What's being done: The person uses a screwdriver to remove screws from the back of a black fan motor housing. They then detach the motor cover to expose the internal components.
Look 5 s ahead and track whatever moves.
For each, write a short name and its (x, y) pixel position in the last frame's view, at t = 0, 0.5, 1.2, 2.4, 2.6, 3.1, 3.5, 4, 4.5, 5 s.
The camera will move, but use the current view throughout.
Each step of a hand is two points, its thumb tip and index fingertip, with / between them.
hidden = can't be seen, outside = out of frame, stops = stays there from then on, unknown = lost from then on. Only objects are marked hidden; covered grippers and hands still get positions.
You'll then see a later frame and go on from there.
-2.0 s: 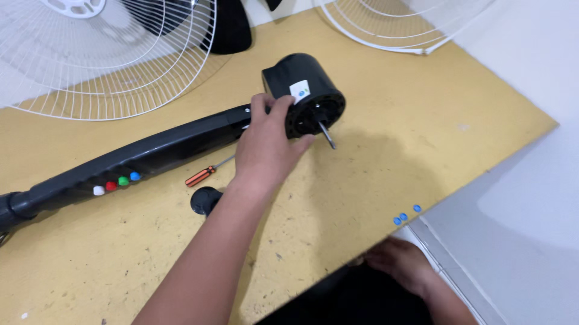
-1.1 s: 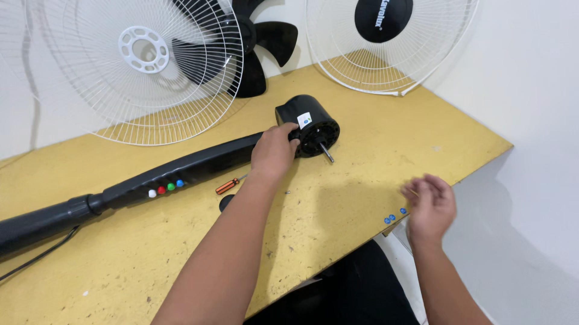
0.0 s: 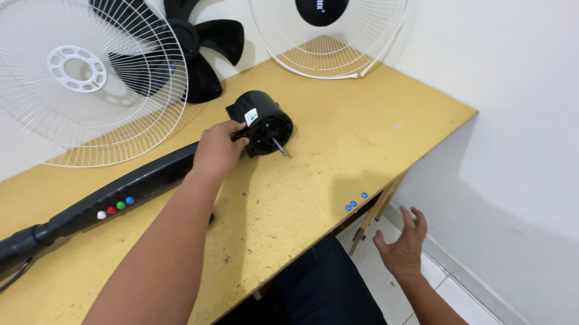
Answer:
black fan stand with motor housing: (163, 173) (171, 172) (172, 169) (101, 112) (101, 112) (131, 145) (138, 155) (148, 154) (147, 167) (147, 167)
orange and black bit screwdriver: hidden hidden hidden (250, 123) (279, 84) (276, 97) (274, 99) (284, 94) (292, 100) (286, 99)
wooden cabinet door: (374, 213) (419, 219) (379, 194) hidden hidden hidden hidden hidden hidden hidden
left hand: (246, 141)/(241, 125) (245, 140)/(241, 125) (246, 139)/(240, 124) (225, 101)/(242, 96) (213, 116)/(204, 104) (210, 147)/(194, 134) (208, 148)/(193, 135) (253, 149)/(232, 100) (240, 184)/(239, 176) (222, 164)/(215, 153)
right hand: (375, 232)/(393, 207) (436, 256)/(436, 240) (350, 229)/(367, 207) (267, 131)/(264, 106) (287, 92)/(283, 80) (285, 102)/(279, 93) (284, 105)/(278, 95) (295, 96)/(287, 90) (296, 103)/(289, 97) (291, 102)/(292, 97)

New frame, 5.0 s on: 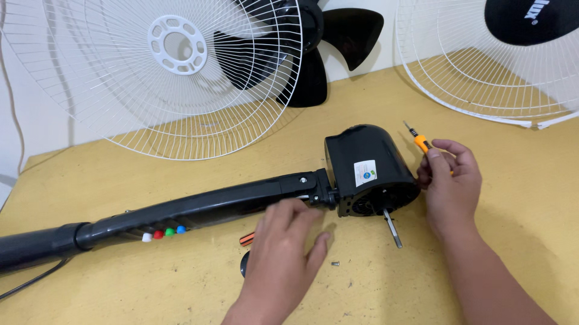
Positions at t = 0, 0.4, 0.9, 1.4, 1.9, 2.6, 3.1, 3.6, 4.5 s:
orange and black bit screwdriver: (425, 147) (401, 150) (327, 158) (319, 165) stops
left hand: (328, 236)/(320, 215) (313, 219)/(318, 216) (313, 208)/(325, 209) (314, 208)/(326, 210) (317, 209)/(309, 205) (324, 210)/(317, 195) stops
right hand: (433, 154)/(435, 145) (414, 149)/(409, 140) (330, 161)/(329, 129) (318, 172)/(316, 130) (320, 179)/(319, 144) (321, 173)/(316, 142) (326, 173)/(313, 145) (309, 176)/(312, 142) (321, 170)/(323, 137)

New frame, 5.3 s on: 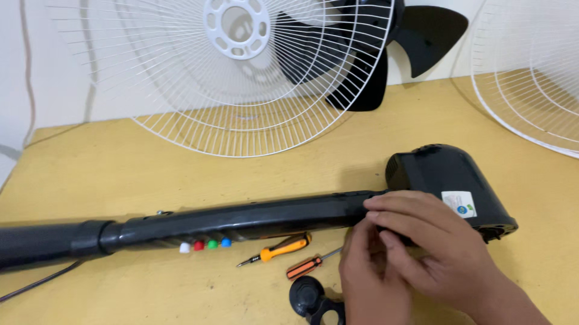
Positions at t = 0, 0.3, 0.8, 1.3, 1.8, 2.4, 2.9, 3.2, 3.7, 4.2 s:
black fan stand with motor housing: (285, 215) (277, 226) (283, 230) (283, 230) (281, 226) stops
orange and black bit screwdriver: (279, 249) (289, 256) (328, 281) (454, 218) (434, 215) (412, 210) (422, 207) (410, 206) (412, 212) (418, 213)
left hand: (391, 233)/(378, 207) (299, 265)/(291, 239) (307, 295)/(310, 261) (387, 253)/(369, 231) (380, 240)/(374, 231) (388, 236)/(385, 219) stops
right hand: (383, 234)/(373, 213) (389, 232)/(382, 216) (419, 240)/(405, 207) (443, 217)/(447, 175) (427, 217)/(430, 172) (422, 211)/(410, 178) (414, 204)/(419, 170) (419, 207)/(411, 172) (412, 209)/(413, 177) (412, 212)/(414, 183)

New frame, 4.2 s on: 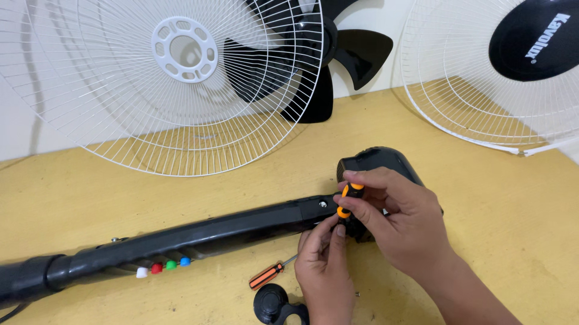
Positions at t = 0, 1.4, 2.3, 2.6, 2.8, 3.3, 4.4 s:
orange and black bit screwdriver: (348, 200) (345, 202) (345, 200) (350, 195) (351, 196) (350, 200) (334, 214)
right hand: (351, 202)/(349, 176) (345, 207)/(343, 179) (351, 203)/(347, 176) (355, 200)/(353, 172) (353, 199)/(352, 173) (360, 206)/(346, 171) (338, 224)/(348, 209)

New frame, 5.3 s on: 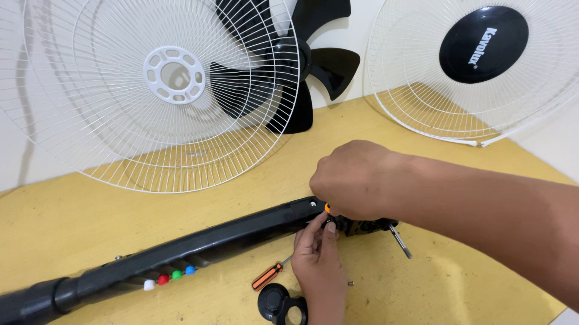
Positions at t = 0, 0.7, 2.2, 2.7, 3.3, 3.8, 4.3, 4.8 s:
orange and black bit screwdriver: (327, 208) (408, 180) (400, 183) (398, 184) (403, 184) (390, 237) (379, 243) (403, 208)
left hand: (332, 227)/(328, 214) (328, 229)/(324, 217) (356, 229)/(322, 188) (353, 229)/(319, 185) (366, 245)/(346, 208) (356, 246)/(349, 224) (339, 244)/(334, 234) (355, 273)/(350, 256)
right hand: (339, 214)/(350, 199) (414, 183)/(407, 177) (403, 193)/(394, 188) (399, 193)/(390, 188) (403, 191)/(395, 186) (386, 240)/(390, 227) (374, 248)/(377, 236) (406, 214)/(401, 211)

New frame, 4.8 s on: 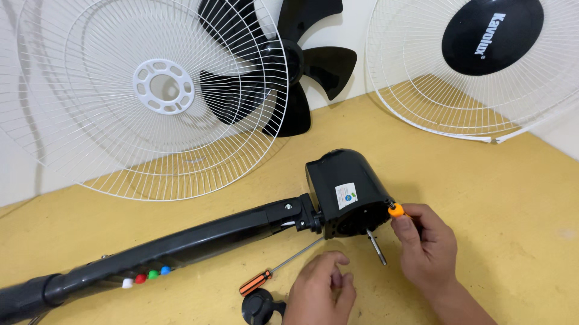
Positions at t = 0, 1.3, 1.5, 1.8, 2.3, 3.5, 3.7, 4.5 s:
orange and black bit screwdriver: (397, 212) (389, 241) (387, 235) (385, 228) (390, 240) (389, 234) (389, 233) (396, 230)
left hand: (345, 279)/(341, 261) (368, 236)/(363, 181) (369, 237)/(360, 182) (383, 248)/(360, 184) (385, 258)/(360, 186) (373, 247)/(362, 191) (368, 245)/(362, 190) (386, 246)/(391, 245)
right hand: (399, 219)/(395, 214) (384, 243)/(386, 238) (381, 240)/(387, 235) (378, 234)/(388, 235) (379, 241)/(393, 245) (378, 248)/(406, 249) (387, 254)/(406, 269) (398, 250)/(410, 261)

